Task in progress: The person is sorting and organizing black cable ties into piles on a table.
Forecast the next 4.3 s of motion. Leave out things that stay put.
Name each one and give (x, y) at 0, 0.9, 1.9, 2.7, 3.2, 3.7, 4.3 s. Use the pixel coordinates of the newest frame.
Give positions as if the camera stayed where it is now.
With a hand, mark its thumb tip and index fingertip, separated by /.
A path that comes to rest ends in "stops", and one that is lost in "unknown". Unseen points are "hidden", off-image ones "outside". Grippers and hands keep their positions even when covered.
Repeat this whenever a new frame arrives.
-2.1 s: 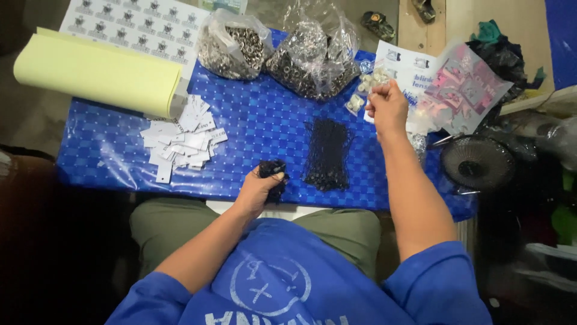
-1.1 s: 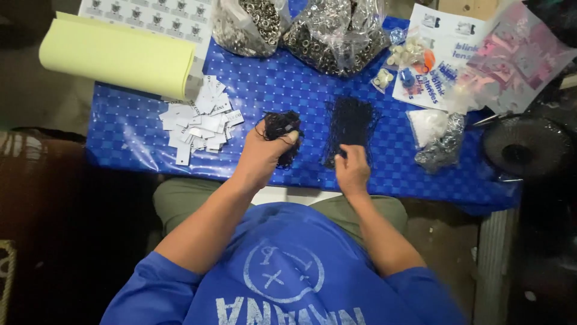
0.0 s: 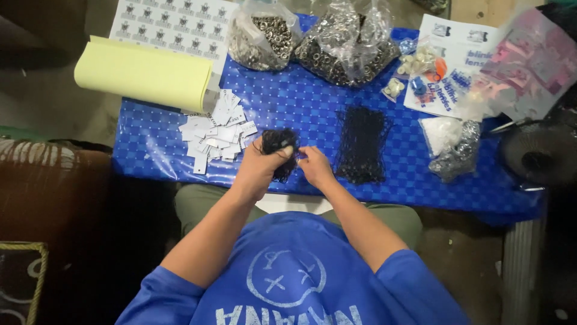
tangled bundle of black cable ties: (280, 151) (272, 159) (297, 162) (300, 151) (306, 165) (306, 159) (291, 162)
single black cable tie: hidden hidden (307, 155) (316, 149) (325, 146) (329, 144) (376, 107)
left hand: (291, 152)/(286, 143) (269, 166)/(271, 155) (305, 167)/(307, 159) (311, 151)/(309, 138) (317, 161)/(316, 159) (315, 152)/(315, 154) (299, 157)/(297, 154)
right hand: (301, 160)/(299, 150) (280, 134)/(285, 136) (314, 155)/(307, 154) (324, 142)/(321, 138) (331, 132)/(329, 135) (336, 136)/(332, 132) (379, 91)/(378, 88)

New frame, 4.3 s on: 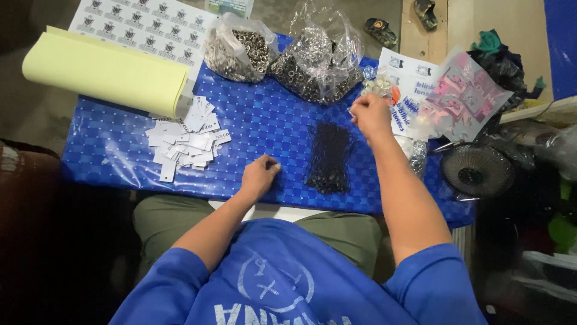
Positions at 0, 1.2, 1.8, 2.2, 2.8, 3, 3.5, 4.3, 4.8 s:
tangled bundle of black cable ties: (269, 172) (280, 164) (273, 155) (275, 162) (276, 167) (278, 174) (283, 183) (284, 170) (284, 169)
single black cable tie: hidden hidden (289, 168) (284, 175) (289, 171) (291, 170) (298, 158) (294, 159) (290, 169)
left hand: (277, 167)/(274, 164) (286, 156)/(284, 144) (278, 145)/(275, 133) (282, 152)/(282, 141) (284, 171)/(285, 155) (284, 176)/(287, 162) (294, 173)/(294, 171) (290, 171)/(289, 153) (288, 172)/(292, 161)
right hand: (353, 109)/(352, 106) (299, 174)/(297, 165) (295, 177)/(294, 172) (291, 180)/(287, 175) (295, 176)/(290, 169) (296, 174)/(292, 167) (301, 151)/(300, 151) (297, 161)/(298, 162) (291, 172)/(293, 167)

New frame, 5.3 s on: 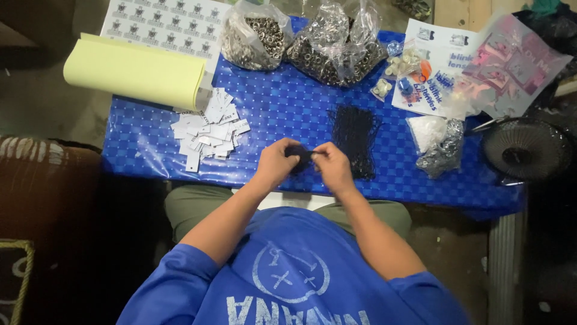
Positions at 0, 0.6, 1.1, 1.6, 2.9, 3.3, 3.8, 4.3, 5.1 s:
tangled bundle of black cable ties: (298, 157) (302, 158) (299, 161) (298, 161) (286, 157) (286, 157) (286, 157) (286, 158) (299, 152)
single black cable tie: (313, 153) (309, 153) (323, 141) (337, 129) (357, 156) (364, 143) (388, 106) (356, 160) hidden
left hand: (298, 158)/(299, 145) (309, 161)/(308, 148) (304, 161)/(305, 153) (303, 149)/(302, 150) (284, 177)/(283, 158) (277, 172)/(281, 155) (273, 163)/(277, 158) (276, 165)/(276, 157) (296, 158)/(298, 147)
right hand: (315, 158)/(314, 154) (310, 153)/(310, 150) (334, 134)/(329, 131) (344, 119)/(341, 115) (355, 163)/(357, 161) (369, 134)/(370, 134) (395, 93)/(397, 93) (357, 163)/(359, 162) (298, 176)/(305, 160)

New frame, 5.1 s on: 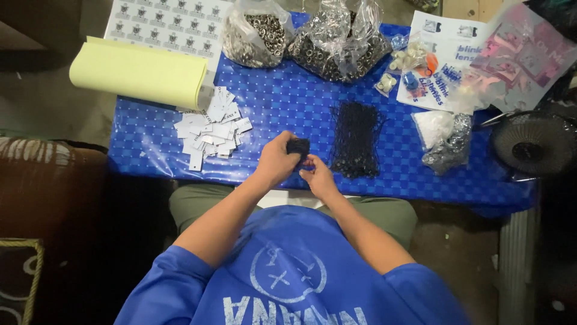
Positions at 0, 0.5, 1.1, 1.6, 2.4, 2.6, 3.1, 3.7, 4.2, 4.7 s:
tangled bundle of black cable ties: (298, 149) (314, 146) (307, 144) (306, 146) (295, 143) (290, 139) (289, 152) stops
single black cable tie: hidden hidden hidden hidden (307, 168) (311, 171) (314, 161) (325, 145) (358, 136) (377, 109)
left hand: (296, 155)/(298, 144) (314, 150)/(318, 138) (305, 147)/(308, 136) (304, 150)/(307, 139) (295, 144)/(297, 133) (290, 140)/(293, 129) (293, 160)/(288, 139) (304, 158)/(304, 155) (301, 172)/(301, 170) (299, 174)/(299, 168)
right hand: (300, 173)/(307, 157) (302, 170)/(301, 170) (315, 161)/(315, 156) (308, 160)/(309, 158) (310, 170)/(311, 166) (312, 174)/(312, 171) (320, 165)/(317, 159) (329, 136)/(326, 131) (360, 126)/(358, 123) (382, 97)/(381, 93)

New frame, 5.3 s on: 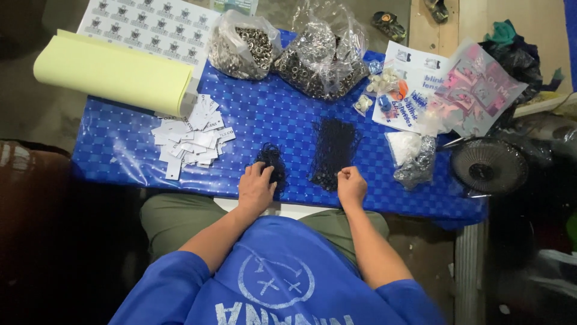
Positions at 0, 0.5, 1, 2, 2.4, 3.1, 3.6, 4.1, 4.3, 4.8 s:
single black cable tie: (340, 171) (344, 183) hidden hidden hidden hidden hidden hidden hidden hidden
single black cable tie: hidden hidden hidden hidden (291, 184) (299, 181) (331, 171) (368, 142) (346, 162) (335, 162)
left hand: (274, 184)/(271, 169) (271, 192)/(273, 164) (277, 164)/(278, 156) (280, 163)/(278, 153) (267, 172)/(260, 153) (277, 183)/(277, 181) (275, 193)/(274, 194) (277, 196)/(276, 189) stops
right hand: (342, 174)/(344, 173) (344, 188)/(345, 186) (304, 188)/(304, 177) (282, 183)/(289, 183) (295, 184)/(295, 182) (303, 181)/(303, 177) (333, 166)/(333, 162) (374, 127)/(378, 123) (349, 157)/(352, 156) (338, 159)/(339, 158)

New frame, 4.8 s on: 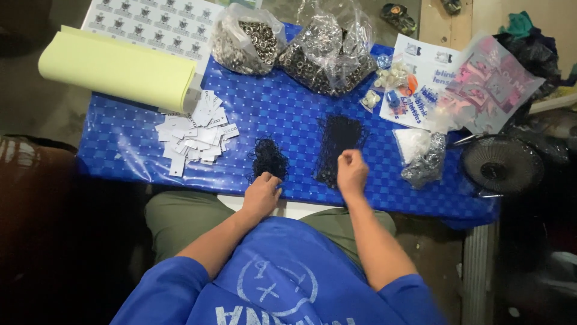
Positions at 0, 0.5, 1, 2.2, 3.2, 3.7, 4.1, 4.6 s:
tangled bundle of black cable ties: (269, 160) (269, 160) (269, 160) (276, 167) (284, 158) (279, 156) stops
single black cable tie: (341, 161) (359, 122) (327, 165) hidden hidden hidden hidden hidden
left hand: (279, 191)/(279, 184) (273, 190)/(273, 183) (273, 194)/(273, 185) (274, 173)/(274, 167) (284, 177)/(275, 155) (286, 192)/(283, 170) (283, 192)/(290, 169) (295, 188)/(298, 178)
right hand: (343, 158)/(344, 156) (365, 111)/(364, 111) (330, 169)/(331, 168) (290, 192)/(291, 178) (302, 171)/(303, 166) (298, 182)/(298, 178) (292, 186)/(291, 179) (300, 180)/(298, 180)

